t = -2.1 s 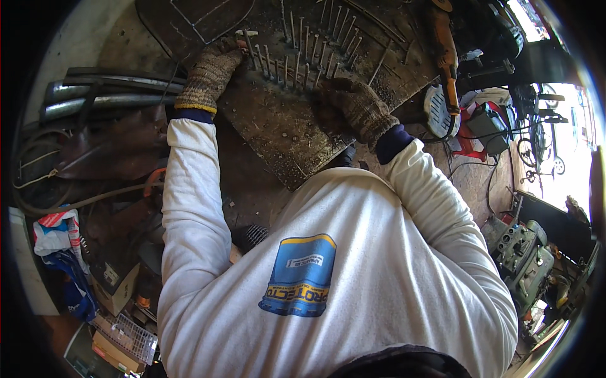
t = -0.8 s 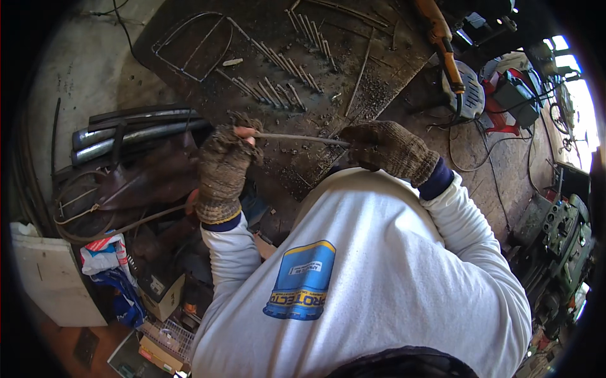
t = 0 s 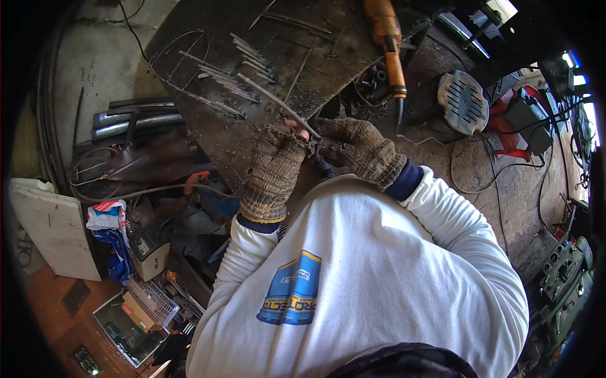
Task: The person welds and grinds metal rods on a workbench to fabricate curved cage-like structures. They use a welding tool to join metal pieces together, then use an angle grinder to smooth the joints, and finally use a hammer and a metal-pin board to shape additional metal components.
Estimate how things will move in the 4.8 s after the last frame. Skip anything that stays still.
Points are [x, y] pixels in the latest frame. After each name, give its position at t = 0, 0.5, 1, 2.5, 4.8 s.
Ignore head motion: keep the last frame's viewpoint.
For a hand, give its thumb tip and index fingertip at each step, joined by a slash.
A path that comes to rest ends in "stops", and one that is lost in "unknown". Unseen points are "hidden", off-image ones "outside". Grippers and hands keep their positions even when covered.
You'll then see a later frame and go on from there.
curved thin metal rod: [279, 102] hidden hidden [302, 128] [320, 110]
left hand: [304, 135]/[297, 123] [284, 151]/[277, 132] [294, 163]/[295, 156] [277, 150]/[274, 150] [308, 134]/[304, 137]
right hand: [321, 146]/[313, 129] [357, 154]/[349, 145] [366, 140]/[362, 133] [351, 123]/[349, 120] unknown

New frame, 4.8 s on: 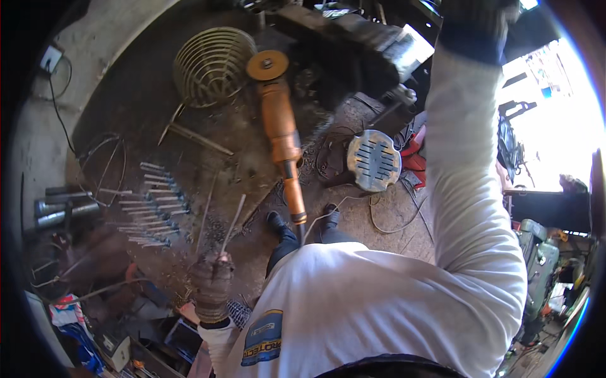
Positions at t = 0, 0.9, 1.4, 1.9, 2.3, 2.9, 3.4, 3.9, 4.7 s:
curved thin metal rod: [231, 229] [374, 48] [387, 150] [297, 240] [208, 262] [150, 253] [156, 225] stops
ball-peen hammer with metal handle: hidden [431, 89] [441, 92] [328, 150] [255, 175] [189, 208] [233, 165] [226, 164] [226, 168]
left hand: [225, 257]/[222, 256] [344, 56]/[333, 52] [362, 176]/[359, 172] [260, 253]/[251, 244] [189, 285]/[189, 274] [160, 257]/[162, 251] [162, 231]/[155, 223] [162, 228]/[159, 223] [161, 228]/[161, 223]

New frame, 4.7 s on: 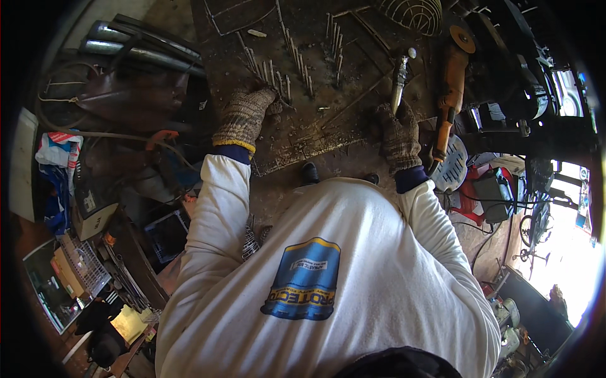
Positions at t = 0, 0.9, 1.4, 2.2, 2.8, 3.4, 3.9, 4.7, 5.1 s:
left hand: [272, 90]/[271, 87] [272, 87]/[271, 85] [275, 86]/[272, 85] [275, 85]/[265, 78] [272, 86]/[263, 77] [273, 85]/[265, 76] [271, 87]/[263, 75] stops

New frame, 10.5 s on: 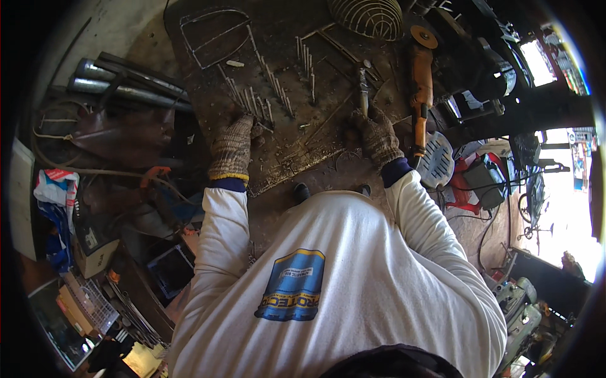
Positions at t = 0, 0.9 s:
curved thin metal rod: [242, 109] [272, 152]
left hand: [252, 115]/[243, 105] [273, 169]/[262, 144]
right hand: [354, 114]/[353, 110] [348, 114]/[357, 96]

